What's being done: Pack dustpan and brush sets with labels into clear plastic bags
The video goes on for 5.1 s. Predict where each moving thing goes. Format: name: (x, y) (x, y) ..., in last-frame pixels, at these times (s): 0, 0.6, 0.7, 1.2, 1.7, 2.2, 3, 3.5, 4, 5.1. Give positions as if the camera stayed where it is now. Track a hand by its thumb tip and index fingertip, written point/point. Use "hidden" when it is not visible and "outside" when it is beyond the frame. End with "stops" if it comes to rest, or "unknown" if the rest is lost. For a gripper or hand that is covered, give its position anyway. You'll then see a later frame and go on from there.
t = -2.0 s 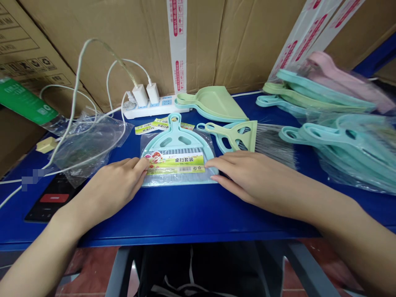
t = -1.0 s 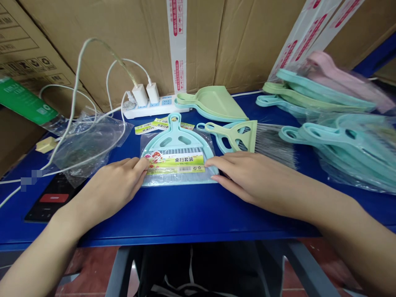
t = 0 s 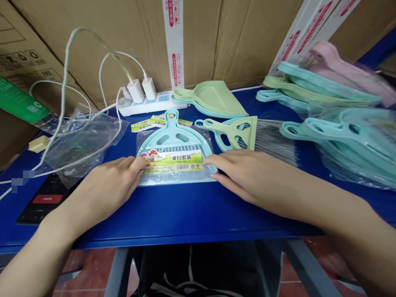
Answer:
right hand: (213, 171)/(203, 170) (213, 171)/(203, 169) (213, 171)/(202, 169) (213, 172)/(203, 169) (213, 171)/(203, 168) (210, 171)/(208, 169) (215, 164)/(190, 170) (208, 172)/(187, 171) (208, 173)/(189, 172) (207, 178)/(190, 170)

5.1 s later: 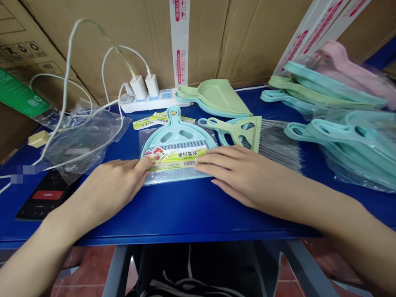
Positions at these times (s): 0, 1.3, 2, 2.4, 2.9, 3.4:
left hand: (146, 170)/(146, 170) (146, 171)/(144, 173) (146, 171)/(144, 174) (143, 172)/(147, 172) (142, 172)/(146, 172) (144, 172)/(173, 163)
right hand: (210, 177)/(193, 169) (211, 176)/(193, 170) (211, 176)/(193, 169) (210, 177)/(193, 171) (211, 176)/(194, 170) (197, 175)/(184, 164)

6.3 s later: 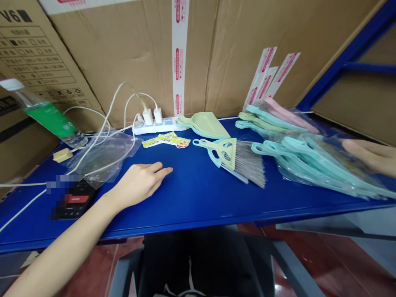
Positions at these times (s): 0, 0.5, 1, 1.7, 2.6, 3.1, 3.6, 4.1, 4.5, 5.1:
green dustpan: (207, 124) (207, 124) (207, 124) (207, 124) (207, 124) (207, 122) (205, 124) (185, 162) (190, 176) (194, 181)
green brush with grey bristles: (232, 153) (232, 153) (232, 153) (231, 157) (239, 156) (239, 150) (238, 141) (227, 138) (211, 145) (199, 154)
left hand: (161, 175)/(170, 170) (160, 175)/(169, 170) (160, 175)/(168, 172) (163, 179)/(168, 178) (171, 165)/(176, 161) (197, 136)/(205, 131) (199, 133)/(201, 136) (176, 181)/(170, 187) (178, 196)/(173, 198) (163, 164)/(162, 173)

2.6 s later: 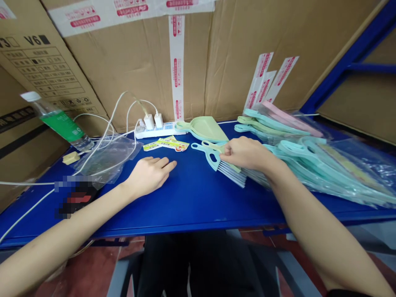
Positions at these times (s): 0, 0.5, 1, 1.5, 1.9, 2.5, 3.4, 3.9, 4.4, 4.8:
green dustpan: (205, 127) (206, 126) (204, 128) (181, 165) (184, 178) (190, 184) (184, 190) (185, 185) stops
green brush with grey bristles: (235, 160) (235, 154) (233, 145) (221, 142) (206, 149) (195, 158) (183, 168) (181, 177) stops
blue brush with pale bristles: (220, 164) (220, 164) (220, 164) (220, 164) (220, 164) (220, 164) (220, 164) (218, 166) (223, 160) (218, 155)
left hand: (167, 168)/(174, 164) (195, 140)/(203, 136) (197, 137)/(199, 140) (170, 184)/(166, 189) (172, 198)/(169, 200) (161, 167)/(160, 175) (167, 170)/(168, 174) (159, 172)/(165, 171) stops
right hand: (223, 156)/(230, 162) (224, 141)/(229, 152) (224, 136)/(232, 144) (211, 141)/(224, 148) (200, 157)/(211, 160) (192, 172)/(203, 176) (174, 185)/(177, 187) (211, 169)/(211, 156) (220, 172)/(215, 157) (190, 194)/(182, 160)

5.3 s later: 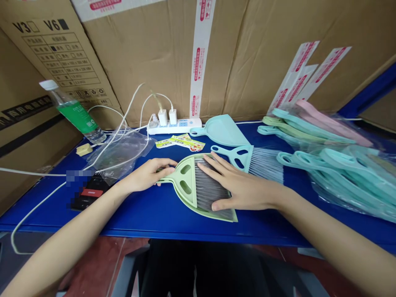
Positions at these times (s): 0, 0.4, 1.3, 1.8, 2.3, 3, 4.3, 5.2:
right hand: (206, 211)/(195, 164) (206, 212)/(195, 164) (205, 213)/(196, 164) (205, 212)/(196, 165) (204, 210)/(193, 166) (196, 211)/(183, 174) (200, 210)/(181, 177) (204, 181)/(186, 171)

